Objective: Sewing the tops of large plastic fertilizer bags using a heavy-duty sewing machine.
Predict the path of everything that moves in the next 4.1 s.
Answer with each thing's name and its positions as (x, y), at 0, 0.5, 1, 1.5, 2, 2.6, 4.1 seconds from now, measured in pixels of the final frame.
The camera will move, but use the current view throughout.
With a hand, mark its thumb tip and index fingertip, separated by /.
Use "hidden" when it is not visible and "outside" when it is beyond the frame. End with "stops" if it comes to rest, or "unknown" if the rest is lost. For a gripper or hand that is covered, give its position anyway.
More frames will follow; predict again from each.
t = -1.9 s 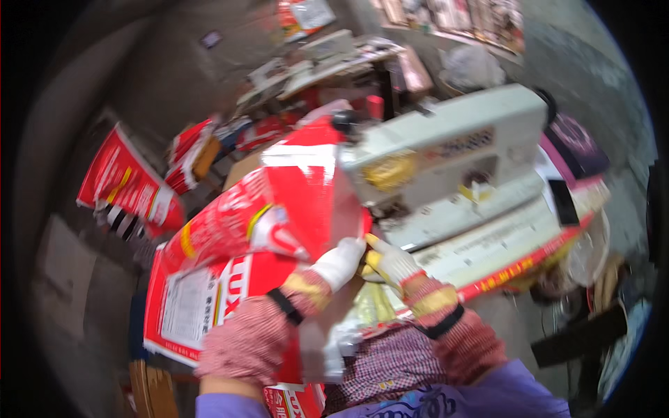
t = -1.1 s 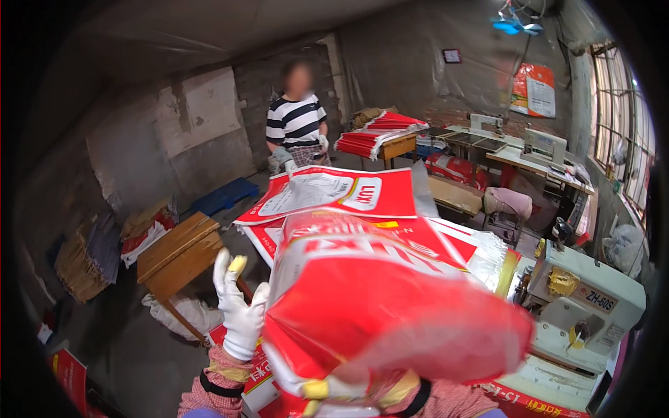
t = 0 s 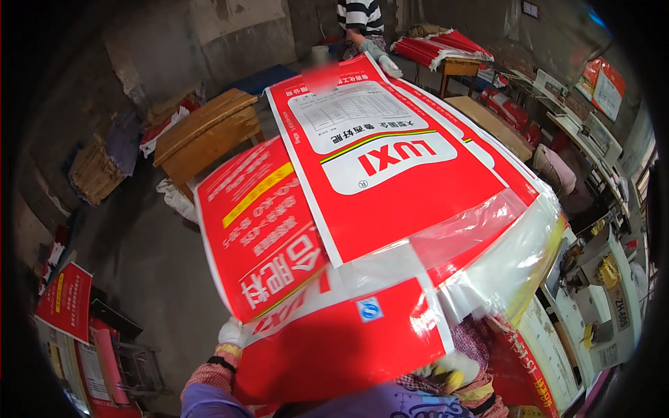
red and white LUXI fertilizer bag: (298, 298) (289, 296) (294, 279) (277, 273) (281, 271) (269, 241) (269, 241)
red and white LUXI fertilizer bag: (376, 157) (371, 168) (360, 165) (342, 164) (383, 168) (443, 182) (443, 182)
left hand: (242, 324)/(237, 322) (233, 317)/(232, 320) (278, 351)/(285, 354) (275, 330)/(275, 329) (267, 328)/(260, 324) (446, 252)/(450, 242) (519, 219)/(523, 215)
right hand: (436, 380)/(421, 370) (388, 274)/(388, 269) (367, 264)/(368, 259) (404, 280)/(398, 270) (484, 288)/(477, 285) (468, 275)/(459, 282) (478, 207)/(479, 196)

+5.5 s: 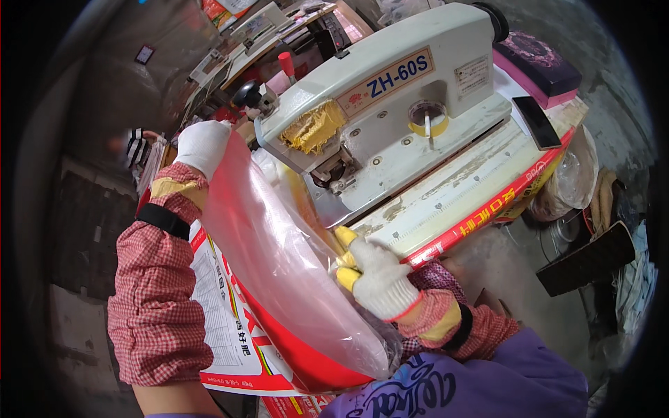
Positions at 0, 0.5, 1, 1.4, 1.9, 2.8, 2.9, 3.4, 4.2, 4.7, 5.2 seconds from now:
red and white LUXI fertilizer bag: (261, 293) (265, 281) (303, 294) (301, 293) (300, 291) (297, 277) (264, 220) (265, 246) (265, 221) (258, 236) (252, 235)
left hand: (227, 131)/(226, 133) (210, 124)/(211, 118) (314, 173)/(313, 167) (314, 175)/(315, 167) (314, 189)/(312, 192) (307, 197)/(306, 192) (358, 234)/(355, 214) (259, 360)/(253, 350) (361, 319)/(352, 308) (344, 344)/(339, 340) (368, 336)/(365, 330)
right hand: (344, 269)/(345, 236) (301, 289)/(312, 279) (398, 311)/(400, 303) (405, 305)/(411, 293) (421, 323)/(428, 316) (347, 217)/(342, 214) (342, 217)/(343, 215) (340, 223)/(338, 218) (333, 237)/(331, 226) (327, 231)/(331, 233) (312, 229)/(314, 225)

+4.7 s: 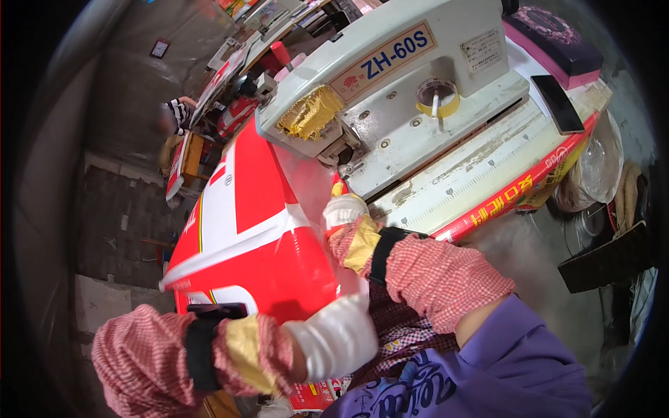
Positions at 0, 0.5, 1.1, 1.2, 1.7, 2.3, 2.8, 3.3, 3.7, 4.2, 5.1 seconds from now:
red and white LUXI fertilizer bag: (256, 230) (249, 230) (269, 225) (252, 203) (254, 198) (225, 186) (230, 250) (252, 272) (246, 316) (255, 334) (340, 367)
left hand: (334, 336)/(328, 332) (358, 330)/(355, 323) (259, 241)/(258, 230) (280, 283)/(280, 281) (349, 263)/(350, 261) (233, 261)/(234, 260) (201, 343)/(196, 333) (265, 374)/(273, 361) (307, 416)/(312, 417) (311, 407)/(314, 398) outside
right hand: (329, 220)/(334, 222) (314, 219)/(316, 214) (336, 227)/(339, 220) (348, 229)/(350, 222) (337, 211)/(342, 204) (307, 217)/(298, 188) (256, 353)/(255, 345) (317, 284)/(322, 269) (305, 289)/(298, 272) (292, 320)/(290, 314) (349, 373)/(351, 369)

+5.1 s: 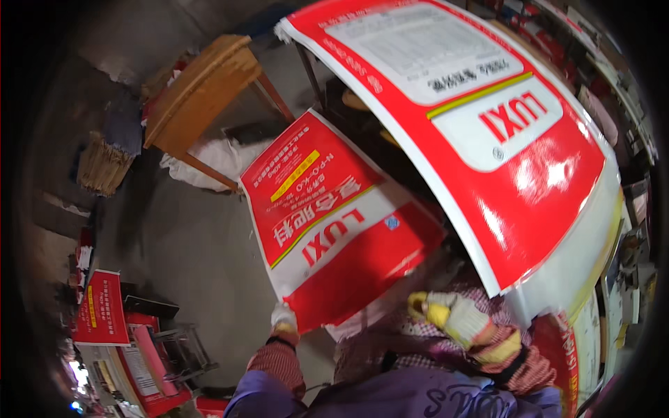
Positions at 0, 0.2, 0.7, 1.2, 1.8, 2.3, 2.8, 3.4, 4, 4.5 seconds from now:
red and white LUXI fertilizer bag: (329, 225) (315, 227) (352, 232) stops
left hand: (289, 321)/(286, 317) (278, 302)/(276, 303) (399, 310)/(415, 293) outside unknown
right hand: (426, 312)/(422, 305) (465, 416)/(403, 411) outside unknown

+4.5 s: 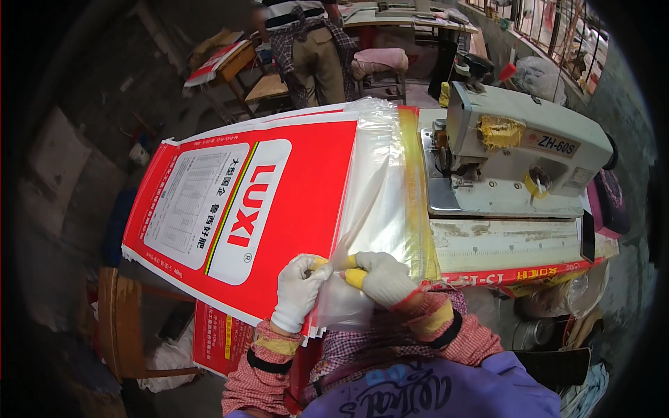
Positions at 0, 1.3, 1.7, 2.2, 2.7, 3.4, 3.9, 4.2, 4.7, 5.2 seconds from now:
red and white LUXI fertilizer bag: (249, 209) (243, 207) (240, 203) (241, 199) (237, 207) (240, 240) (231, 220) (242, 223) (260, 192) (282, 205)
left hand: (325, 268)/(325, 268) (346, 291)/(333, 283) (306, 254)/(300, 245) (239, 242)/(226, 239) (268, 343)/(266, 338) (325, 175)/(330, 135) (337, 184)/(335, 181) (326, 132)/(326, 126) (327, 26)/(322, 28) (344, 42)/(337, 45)
right hand: (347, 274)/(352, 267) (345, 253)/(348, 248) (303, 242)/(315, 240) (279, 293)/(277, 285) (363, 139)/(365, 148) (285, 168)/(275, 165) (291, 245)/(284, 226) (285, 220)/(283, 204) (254, 293)/(242, 277) (434, 242)/(454, 217)

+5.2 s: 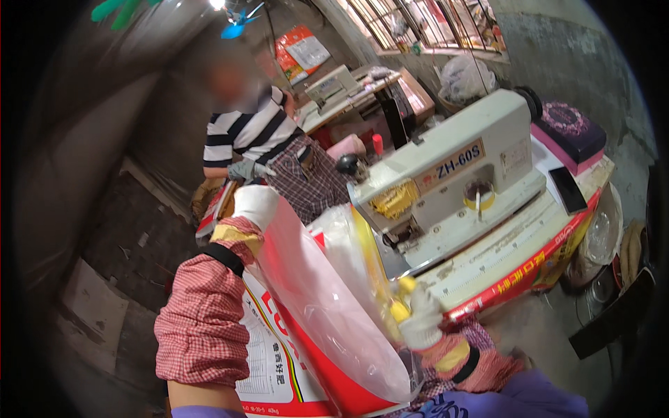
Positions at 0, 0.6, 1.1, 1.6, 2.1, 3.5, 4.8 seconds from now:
red and white LUXI fertilizer bag: (298, 319) (307, 321) (316, 327) (353, 329) (354, 326) (341, 274) (344, 293)
left hand: (269, 199)/(267, 202) (279, 199)/(277, 202) (294, 199)/(295, 198) (371, 240)/(374, 234) (376, 237)/(379, 232) (417, 326)/(426, 299) (403, 390)/(403, 384)
right hand: (393, 306)/(404, 280) (371, 321)/(376, 303) (349, 338)/(349, 324) (438, 355)/(434, 352) (441, 351)/(453, 346) (393, 276)/(391, 270) (404, 275)/(406, 269)

